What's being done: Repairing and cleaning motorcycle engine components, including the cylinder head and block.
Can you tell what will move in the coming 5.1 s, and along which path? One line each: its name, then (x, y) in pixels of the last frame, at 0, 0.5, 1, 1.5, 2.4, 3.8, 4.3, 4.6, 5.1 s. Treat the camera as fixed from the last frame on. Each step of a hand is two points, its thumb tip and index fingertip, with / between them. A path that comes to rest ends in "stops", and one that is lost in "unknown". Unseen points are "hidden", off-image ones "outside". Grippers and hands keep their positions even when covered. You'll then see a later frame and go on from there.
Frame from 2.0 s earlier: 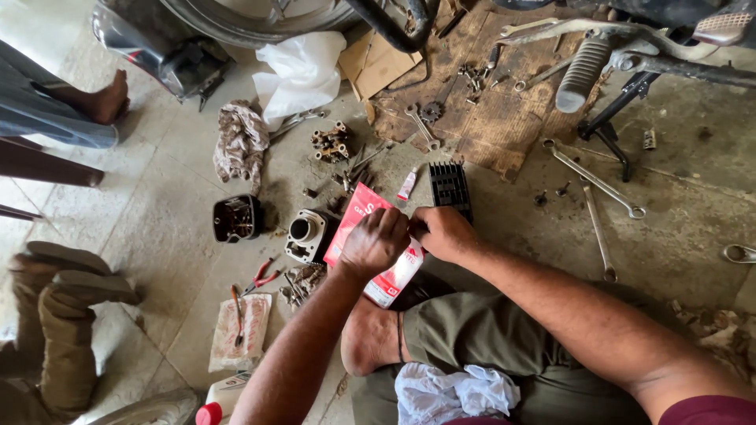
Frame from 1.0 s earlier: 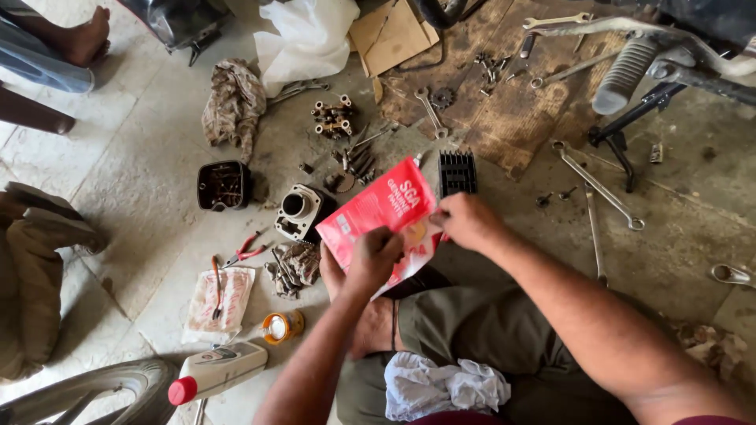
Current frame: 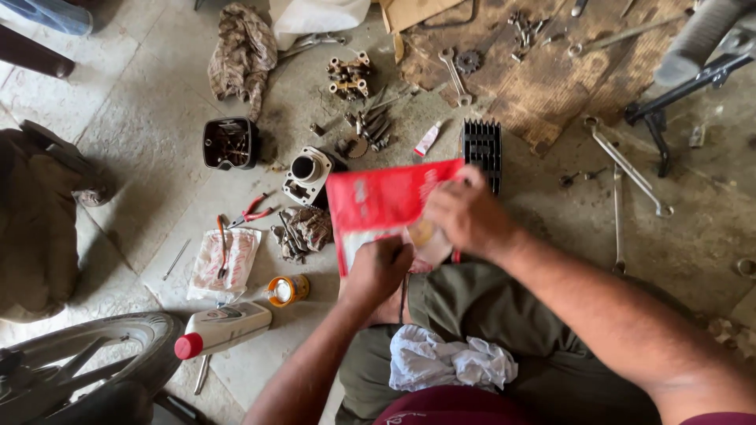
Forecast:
red SGA parts packet: (390, 215) (390, 222) (385, 252) (389, 252) (401, 224) (392, 229) (388, 200) (388, 209) (370, 203)
left hand: (413, 249)/(404, 256) (375, 290)/(372, 305) (381, 280)/(371, 291) (359, 302)/(350, 318) (393, 269)/(360, 237) (381, 275)/(340, 228) (359, 267)/(353, 217) (359, 276)/(349, 229) (351, 259)/(336, 217)
right hand: (429, 212)/(431, 209) (432, 220)/(434, 215) (410, 255)/(407, 248) (406, 238)/(408, 235) (401, 232)/(394, 219) (420, 224)/(421, 215) (430, 215)/(442, 211) (430, 226)/(445, 220) (423, 257)/(416, 250)

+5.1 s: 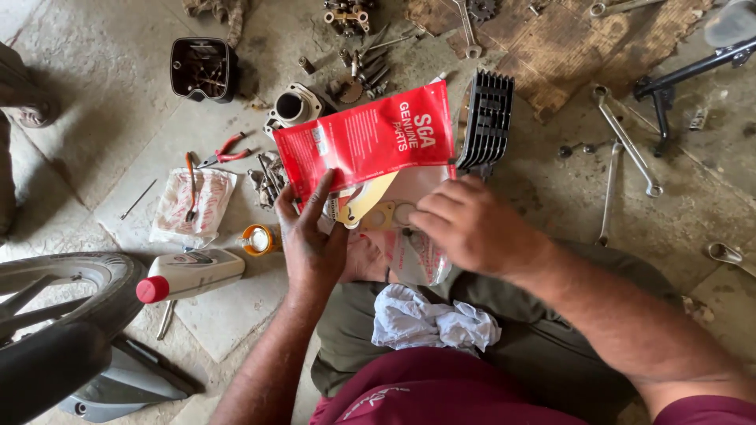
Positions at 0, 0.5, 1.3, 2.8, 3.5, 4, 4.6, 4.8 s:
red SGA parts packet: (369, 159) (368, 145) (376, 97) (383, 103) (434, 98) (436, 141) (409, 170) (392, 194)
left hand: (342, 219)/(329, 172) (332, 179)/(321, 139) (331, 155)/(313, 91) (316, 145)/(322, 84) (339, 133)/(372, 79) (369, 181)/(393, 131) (358, 201)/(365, 164) (350, 210)/(352, 189)
right hand: (420, 223)/(414, 215) (394, 217)/(405, 204) (464, 187)/(475, 169) (479, 189)/(488, 124) (506, 194)/(486, 169) (443, 219)/(441, 213) (494, 179)/(490, 168) (539, 134)/(522, 128)

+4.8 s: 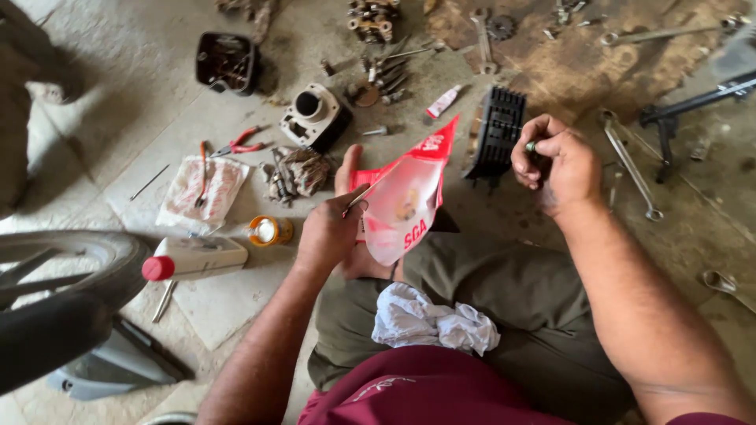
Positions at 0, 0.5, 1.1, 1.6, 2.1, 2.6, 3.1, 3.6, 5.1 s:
red SGA parts packet: (404, 195) (420, 179) outside (728, 256) outside stops
brown patterned rag: (304, 170) (304, 170) (304, 170) (304, 170) (304, 170) (304, 170) (303, 173) (263, 161) (449, 200)
small green valve stem seal: (530, 148) hidden hidden hidden hidden hidden (545, 159) (552, 162) hidden
left hand: (363, 205)/(366, 186) (365, 215)/(377, 180) (511, 258)/(521, 205) (420, 149)/(421, 131) (419, 103)/(420, 101) (384, 75)/(385, 72) (312, 196)/(297, 167) (247, 178)/(239, 166) (421, 207)/(416, 186)
right hand: (549, 147)/(534, 140) (467, 199)/(460, 200) outside (746, 308)/(744, 303) (583, 119)/(575, 120) (563, 134)/(548, 138) (567, 154)/(556, 159) (565, 151)/(553, 157) (483, 197)/(430, 206)

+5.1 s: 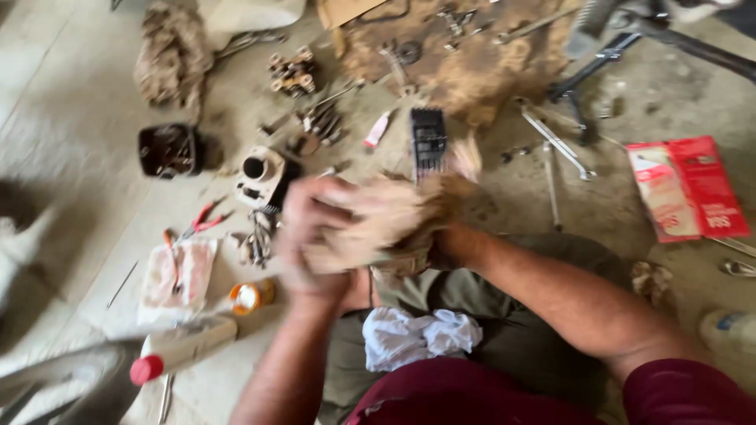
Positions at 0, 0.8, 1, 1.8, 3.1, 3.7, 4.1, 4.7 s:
black finned cylinder head: (429, 142) (429, 142) (429, 142) (429, 142) (436, 135) (445, 160) (416, 159) (432, 165)
brown patterned rag: (390, 221) (419, 278) (407, 285) (518, 219) (437, 303) stops
left hand: (364, 236)/(353, 218) (399, 268)/(407, 241) (388, 276)/(394, 254) (490, 235)/(487, 195) (373, 148)/(397, 148) (392, 168)/(410, 158) (380, 162)/(396, 145) (399, 169)/(405, 153)
right hand: (427, 204)/(382, 225) (608, 203)/(606, 199) (633, 224)/(626, 215) (512, 239)/(515, 192) (459, 144)/(464, 117) (483, 159)/(473, 129) (531, 148)/(538, 130) (661, 237)/(656, 224)

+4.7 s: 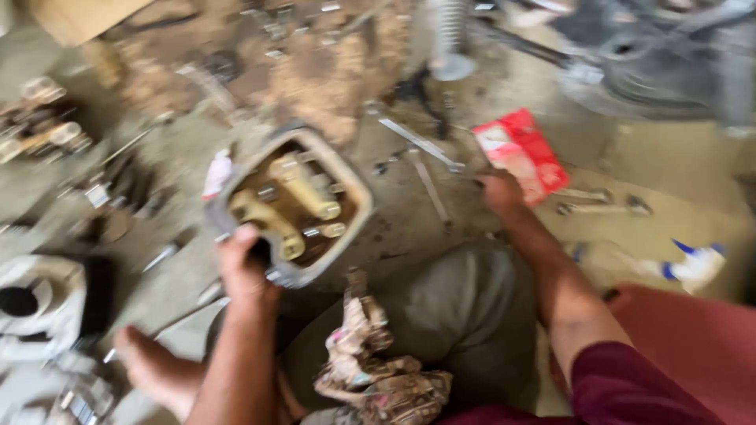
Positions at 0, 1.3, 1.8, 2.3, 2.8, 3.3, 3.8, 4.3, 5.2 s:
black finned cylinder head: (291, 205) (347, 238) (350, 231) (336, 228) (307, 217) (303, 205) (277, 201) (267, 200) (270, 203)
brown patterned rag: (376, 360) (376, 360) (376, 360) (363, 397) (396, 394) stops
small green valve stem seal: hidden (345, 213) (345, 210) (324, 204) (289, 198) (281, 189) (256, 185) (249, 183) (246, 187)
small green valve stem seal: hidden hidden hidden hidden hidden hidden (326, 214) (289, 228) (298, 225)
left hand: (254, 230)/(248, 201) (329, 242)/(322, 211) (334, 240)/(323, 213) (299, 235)/(300, 204) (264, 233)/(267, 202) (257, 228)/(264, 205) (239, 224)/(242, 202) (236, 222)/(237, 204) (227, 226)/(240, 204)
right hand: (486, 187)/(479, 177) (353, 220)/(346, 205) (354, 214)/(349, 204) (384, 405)/(354, 390) (462, 292)/(445, 289) (488, 178)/(490, 176) (333, 217)/(327, 203) (301, 230)/(295, 223) (301, 221)/(289, 206)

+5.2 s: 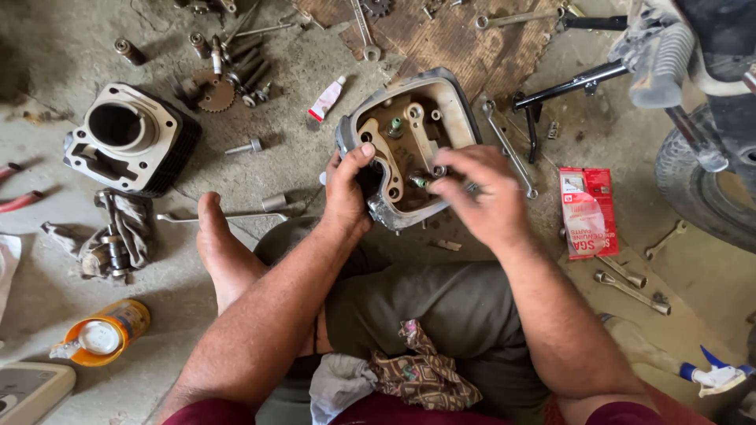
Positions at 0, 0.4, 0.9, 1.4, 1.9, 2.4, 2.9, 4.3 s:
black finned cylinder head: (409, 149) (373, 126) (424, 157) (359, 178) (348, 173) (354, 173) (356, 185) (380, 200)
brown patterned rag: (423, 372) (423, 372) (423, 372) (423, 372) (423, 372) (423, 372) (423, 372) (506, 295)
dark engine valve: (509, 164) (509, 164) (509, 164) (509, 164) (509, 164) (509, 164) (494, 165) hidden
left hand: (365, 148)/(373, 135) (316, 142)/(338, 118) (350, 144)/(372, 133) (356, 148)/(380, 146) (355, 143)/(395, 135) (365, 144)/(414, 137) (362, 162)/(405, 160) (371, 153)/(417, 147)
right hand: (441, 179)/(443, 160) (644, 173)/(641, 166) (482, 210)/(487, 153) (407, 263)/(471, 183) (483, 185)/(482, 170) (512, 172)/(510, 161) (487, 161)/(485, 159) (533, 326)/(531, 302)

